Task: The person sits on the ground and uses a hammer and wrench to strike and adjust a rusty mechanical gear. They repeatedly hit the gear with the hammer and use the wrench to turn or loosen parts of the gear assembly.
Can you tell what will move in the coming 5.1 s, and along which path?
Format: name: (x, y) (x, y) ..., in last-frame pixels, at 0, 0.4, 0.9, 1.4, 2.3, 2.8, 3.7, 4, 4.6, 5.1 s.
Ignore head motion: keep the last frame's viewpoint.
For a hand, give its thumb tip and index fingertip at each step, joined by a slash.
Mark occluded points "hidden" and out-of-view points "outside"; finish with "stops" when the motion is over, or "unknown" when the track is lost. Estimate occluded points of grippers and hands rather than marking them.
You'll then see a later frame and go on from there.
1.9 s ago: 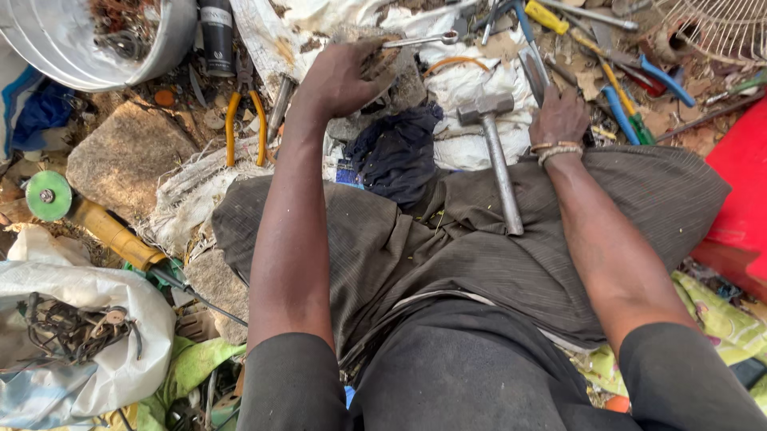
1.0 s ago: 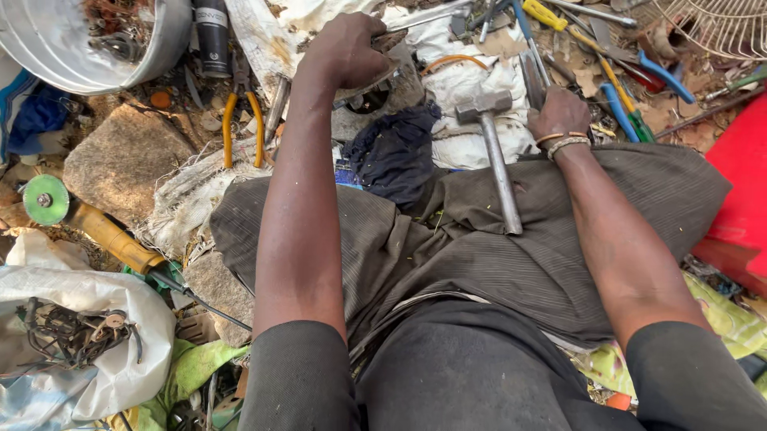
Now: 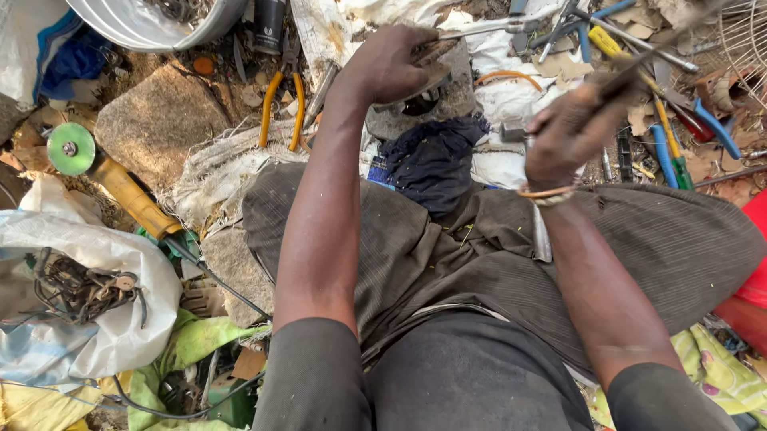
rusty sprocket gear with hub: (425, 62) (428, 61) (432, 68) (431, 65) (417, 94) (404, 83) (470, 82) (468, 82) (458, 89) (449, 94)
silver combination wrench: (479, 30) (482, 29) (479, 51) (477, 46) (464, 109) (473, 112) (503, 56) (495, 65) (486, 55) (493, 67)
flat dark metal bar: (629, 72) (555, 55) (533, 62) (528, 59) (595, 121) (608, 98) (608, 98) (608, 98) (593, 138) (608, 114)
left hand: (441, 77)/(435, 38) (441, 70)/(435, 39) (441, 81)/(434, 53) (440, 82)/(436, 53) (429, 89)/(388, 31) (445, 158)/(452, 89) (476, 87)/(485, 42) (473, 91)/(460, 75) (455, 84)/(444, 74) (452, 87)/(455, 78)
right hand: (602, 99)/(623, 63) (532, 84)/(544, 70) (522, 96)/(528, 79) (508, 102)/(515, 87) (548, 124)/(560, 113) (479, 127)/(484, 101) (512, 54)/(515, 51) (561, 98)/(582, 97) (590, 173)/(608, 159) (614, 147)/(632, 135)

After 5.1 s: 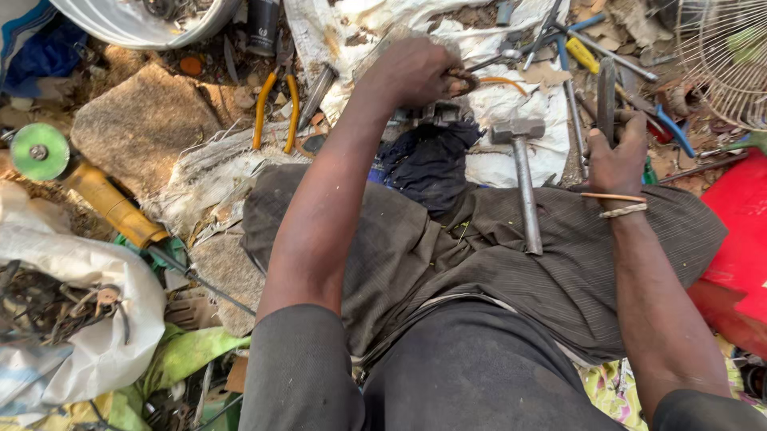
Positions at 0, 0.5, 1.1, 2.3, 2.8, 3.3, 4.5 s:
rusty sprocket gear with hub: (446, 89) (394, 90) (436, 89) (436, 103) (450, 94) (440, 100) (448, 85)
silver combination wrench: (489, 62) (501, 54) (503, 47) (504, 69) (514, 67) (489, 73) (495, 59)
flat dark metal bar: (606, 103) (583, 107) (574, 25) (527, 61) (523, 66) (554, 54) (512, 68)
right hand: (597, 139)/(613, 127) (555, 150)/(582, 110) (596, 50)/(596, 32) (531, 100)/(540, 82) (526, 113)/(538, 101) (543, 102)/(563, 95) (499, 110)/(502, 128)

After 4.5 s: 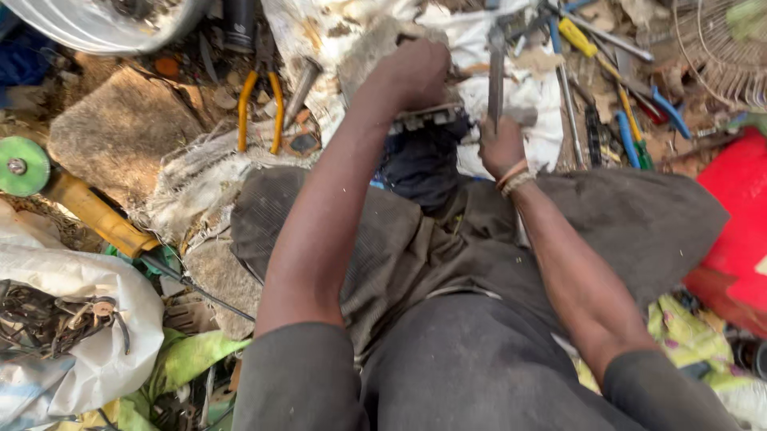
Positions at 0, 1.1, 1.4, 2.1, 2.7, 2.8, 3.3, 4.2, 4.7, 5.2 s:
rusty sprocket gear with hub: (434, 101) (420, 117) (420, 111) (420, 99) (438, 120) (436, 112) (441, 104) (437, 110) stops
silver combination wrench: (479, 74) (459, 136) (459, 130) (449, 74) (455, 102) (456, 108) (464, 146) (493, 90) (485, 88) (464, 75)
flat dark metal bar: (496, 79) (568, 104) stops
left hand: (438, 97)/(429, 86) (425, 107)/(411, 68) (415, 81)/(403, 48) (417, 68)/(404, 33) (428, 80)/(414, 55) (429, 84)/(414, 58) (438, 86)/(421, 58) (427, 83)/(412, 53) (426, 76)/(411, 47) (421, 77)/(411, 51)
right hand: (485, 123)/(488, 140) (470, 140)/(474, 136) (464, 136)/(476, 136) outside/(450, 6) outside (437, 22)/(443, 30) (461, 166)/(474, 146) (544, 22)/(524, 49) (509, 26)/(502, 46) (485, 13)/(484, 31)

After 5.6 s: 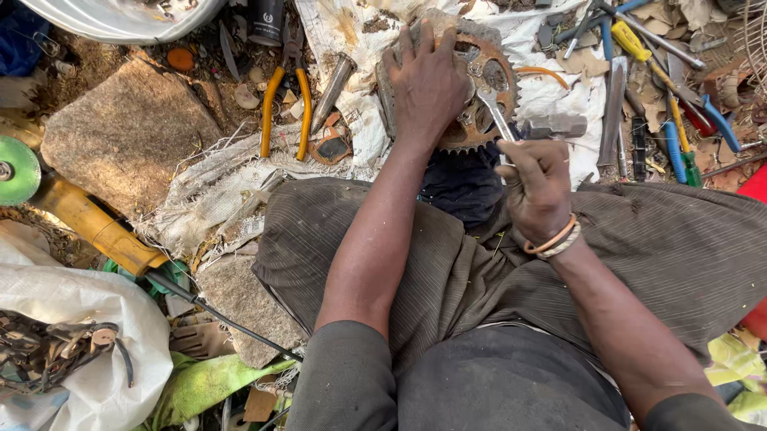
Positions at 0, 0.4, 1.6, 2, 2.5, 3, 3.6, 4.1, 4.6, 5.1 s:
silver combination wrench: (500, 121) (498, 121) (508, 135) (525, 93) (486, 41) (494, 145) (539, 104) (501, 43) (541, 135) (496, 140)
left hand: (457, 55)/(446, 26) (457, 58)/(445, 23) (461, 62)/(451, 27) (452, 54)/(441, 11) (457, 41)/outside (466, 51)/(454, 12) (463, 58)/(454, 18) (459, 51)/(448, 15) (466, 56)/(459, 24) (459, 55)/(452, 19)
right hand: (497, 156)/(500, 134) (501, 157)/(504, 138) (527, 154)/(524, 159) (566, 57)/(566, 74) outside (480, 169)/(491, 132) (589, 83)/(578, 100) outside (573, 159)/(577, 143) (505, 168)/(495, 181)

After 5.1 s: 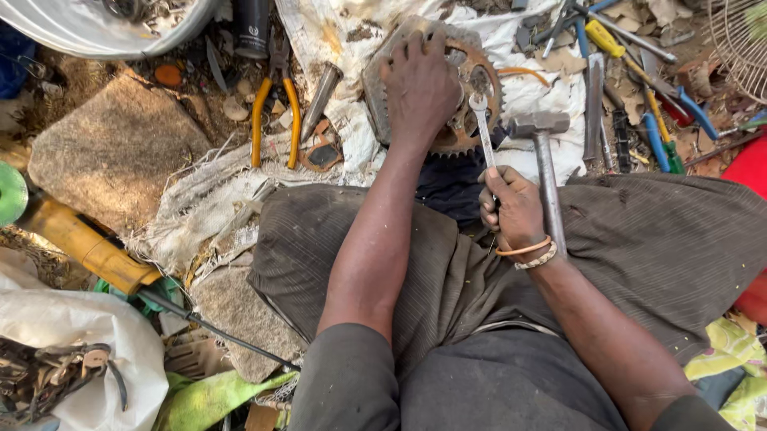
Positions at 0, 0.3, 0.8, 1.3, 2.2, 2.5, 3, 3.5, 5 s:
silver combination wrench: (485, 141) (476, 142) (513, 121) (510, 129) (505, 144) (489, 143) (492, 136) (490, 55) (590, 158)
left hand: (445, 59)/(436, 25) (446, 58)/(435, 25) (446, 55)/(437, 22) (449, 55)/(438, 22) (445, 60)/(433, 30) (446, 59)/(433, 26) (448, 57)/(434, 24) (450, 52)/(437, 18) (496, 93)/(479, 81)
right hand: (496, 169)/(487, 182) (482, 166)/(474, 180) (561, 105)/(549, 124) unknown

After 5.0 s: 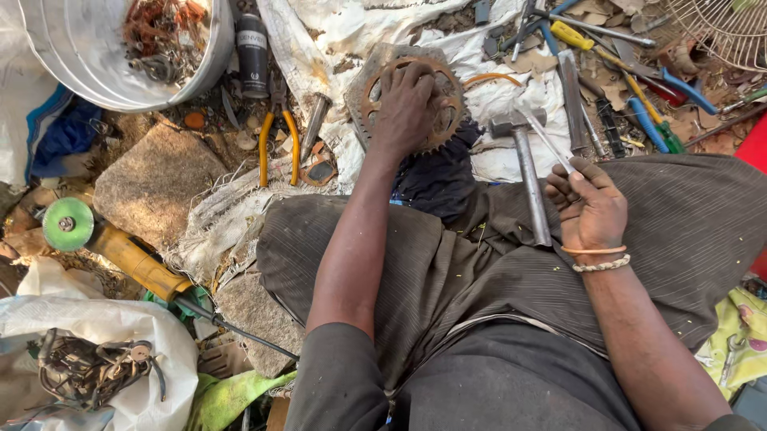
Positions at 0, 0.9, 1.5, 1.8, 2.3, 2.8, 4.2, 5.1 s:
rusty sprocket gear with hub: (415, 105) (422, 102) (421, 101) (424, 110) (408, 99) (389, 109) (412, 106) (408, 100)
silver combination wrench: (548, 140) (588, 137) (637, 148) (606, 356) (705, 237) (641, 216) (475, 128) (445, 140)
left hand: (448, 98)/(433, 91) (446, 95)/(442, 81) (443, 100)/(442, 80) (446, 102)/(441, 80) (435, 94)/(429, 70) (408, 83)/(388, 66) (376, 97)/(363, 98) (370, 112)/(368, 134)
right hand: (576, 173)/(573, 159) (617, 166)/(613, 155) (618, 195)/(618, 186) (619, 357)/(616, 338) (646, 268)/(670, 295) (616, 219)/(629, 242) (468, 130)/(458, 135) (455, 153)/(456, 138)

